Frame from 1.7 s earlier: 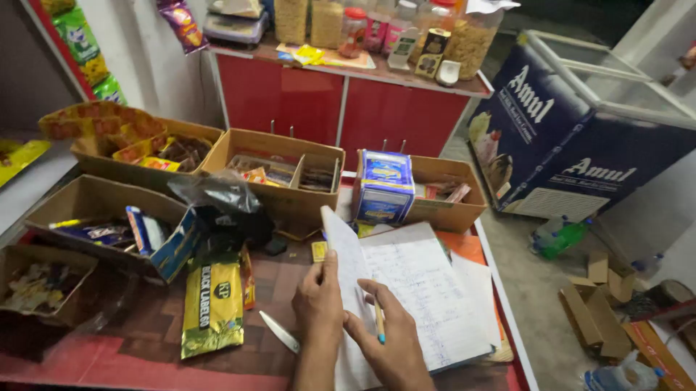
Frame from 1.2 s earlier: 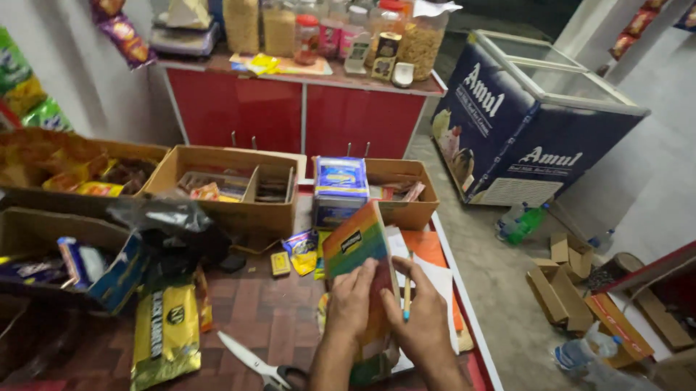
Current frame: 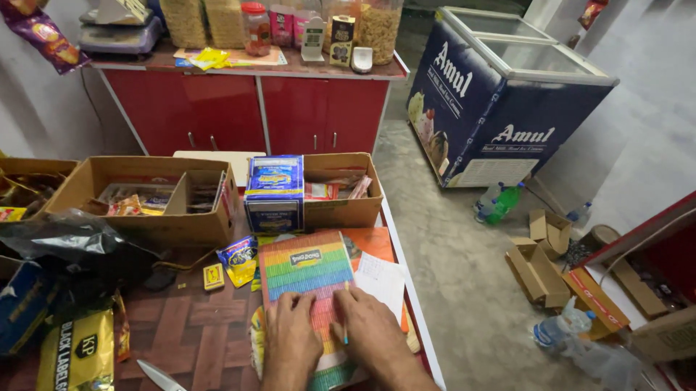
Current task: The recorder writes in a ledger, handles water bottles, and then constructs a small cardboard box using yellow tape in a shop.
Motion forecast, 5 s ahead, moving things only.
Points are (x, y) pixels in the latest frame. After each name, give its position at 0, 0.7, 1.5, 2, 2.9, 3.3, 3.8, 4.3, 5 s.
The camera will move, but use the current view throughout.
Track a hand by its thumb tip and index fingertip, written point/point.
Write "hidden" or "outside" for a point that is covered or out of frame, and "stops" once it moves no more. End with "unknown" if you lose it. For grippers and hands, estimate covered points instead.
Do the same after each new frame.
rainbow-covered ledger notebook: (310, 304) (288, 314) stops
beige pen with blue tip: (346, 311) (342, 297) (340, 300) (330, 292) (207, 334) (145, 356) hidden hidden hidden
left hand: (306, 327)/(312, 291) (311, 336)/(310, 292) (307, 340)/(307, 296) (301, 338)/(299, 291) (246, 311)/(247, 301) (281, 302)/(279, 288) (304, 297)/(310, 279) (378, 280)/(377, 261) (457, 266)/(452, 248)
right hand: (334, 326)/(339, 299) (334, 322)/(336, 303) (331, 323)/(333, 315) (337, 332)/(326, 303) (274, 344)/(252, 313) (296, 336)/(285, 298) (332, 315)/(345, 267) (403, 290)/(427, 244) (488, 274)/(506, 233)

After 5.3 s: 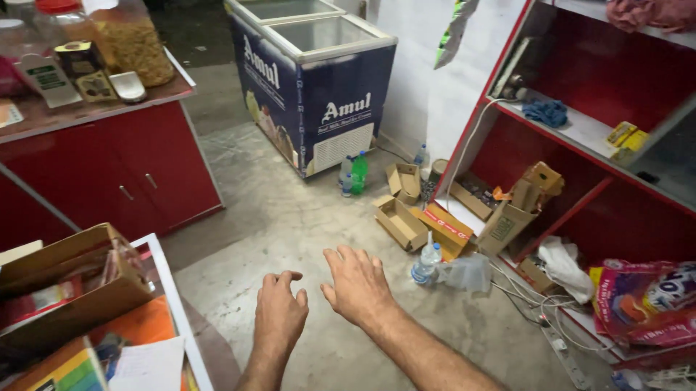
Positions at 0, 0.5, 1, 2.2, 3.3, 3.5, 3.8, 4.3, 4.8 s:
left hand: (302, 292)/(296, 276) (356, 245)/(352, 231) (380, 208)/(379, 193) (483, 207)/(493, 132) (503, 212)/(518, 147) (502, 220)/(531, 142) (499, 223)/(530, 148) (485, 157)/(486, 143) (475, 173)/(477, 155)
right hand: (326, 290)/(328, 253) (362, 248)/(367, 215) (383, 214)/(387, 184) (432, 154)/(442, 130) (450, 158)/(459, 140) (452, 160)/(464, 135) (456, 166)/(467, 143) (476, 174)/(484, 153) (487, 173)/(500, 156)

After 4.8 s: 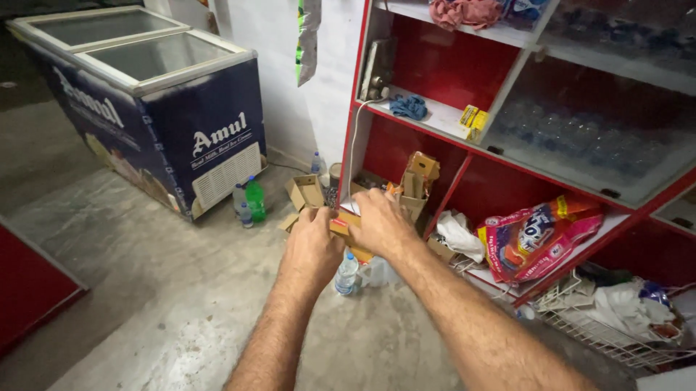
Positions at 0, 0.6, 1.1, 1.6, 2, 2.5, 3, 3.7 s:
left hand: (334, 238)/(332, 213) (329, 206)/(328, 193) (329, 209)/(332, 198) (352, 181)/(350, 172) (360, 173)/(363, 164) (362, 167)/(364, 158) (363, 172)/(365, 161) (360, 177)/(362, 168)
right hand: (350, 227)/(358, 202) (354, 194)/(364, 175) (359, 195)/(366, 177) (373, 164)/(377, 144) (382, 155)/(387, 138) (379, 145)/(386, 132) (385, 152)/(393, 135) (382, 162)/(389, 152)

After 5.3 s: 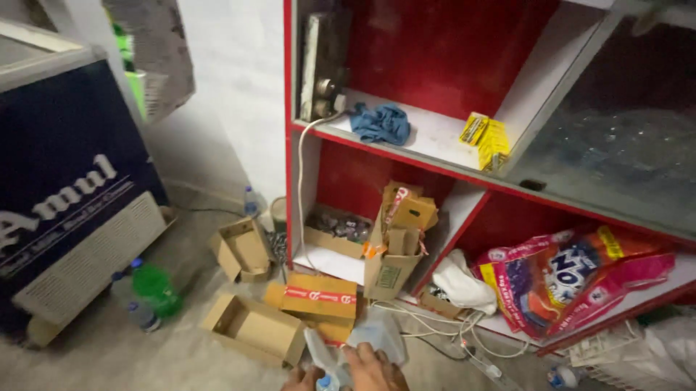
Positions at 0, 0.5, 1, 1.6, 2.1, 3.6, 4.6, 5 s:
right hand: (348, 387)/(345, 349) (346, 314)/(343, 299) (365, 338)/(364, 297) (358, 317)/(377, 276) (458, 185)/(464, 125) outside outside outside

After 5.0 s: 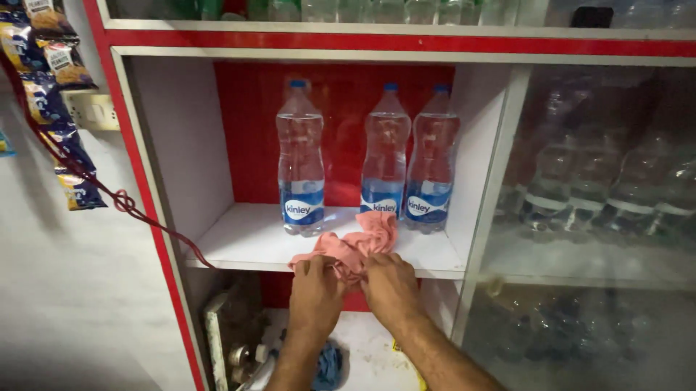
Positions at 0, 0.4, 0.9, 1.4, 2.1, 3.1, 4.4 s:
pink cloth: (348, 248) (335, 256) (327, 275) (354, 261) (343, 309) outside outside
left hand: (342, 281)/(331, 259) (315, 256)/(307, 249) (313, 269)/(312, 260) (316, 281)/(330, 272) (194, 318)/(258, 268) outside outside
right hand: (363, 283)/(363, 264) (322, 287)/(321, 280) (334, 260)/(314, 266) (332, 271)/(317, 277) (305, 325)/(278, 312) outside outside

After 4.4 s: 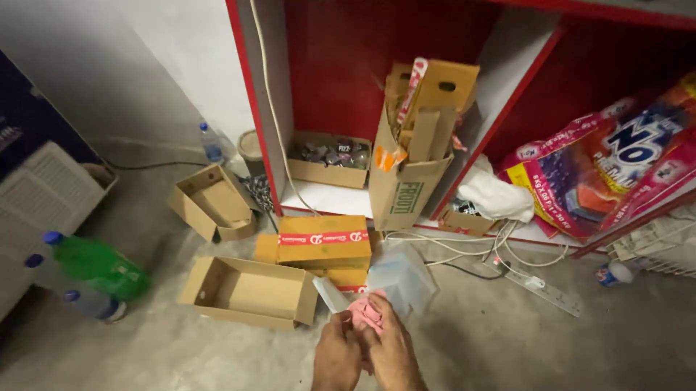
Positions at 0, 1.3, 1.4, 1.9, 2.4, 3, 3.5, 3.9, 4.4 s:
pink cloth: (365, 313) (367, 330) (356, 323) (354, 319) (344, 314) (358, 311) (344, 312) (358, 326) (363, 315)
left hand: (351, 329)/(350, 316) (363, 347)/(354, 335) (361, 340)/(353, 332) (358, 337)/(349, 329) (349, 325)/(325, 312) (368, 334)/(346, 310) (351, 325)/(333, 323) (336, 315)/(314, 324) (347, 319)/(327, 303)
right hand: (366, 326)/(375, 295) (367, 330)/(372, 325) (368, 324)/(364, 314) (372, 323)/(358, 315) (358, 316)/(352, 305) (375, 314)/(370, 301) (358, 314)/(349, 307) (364, 331)/(360, 328) (368, 325)/(363, 312)

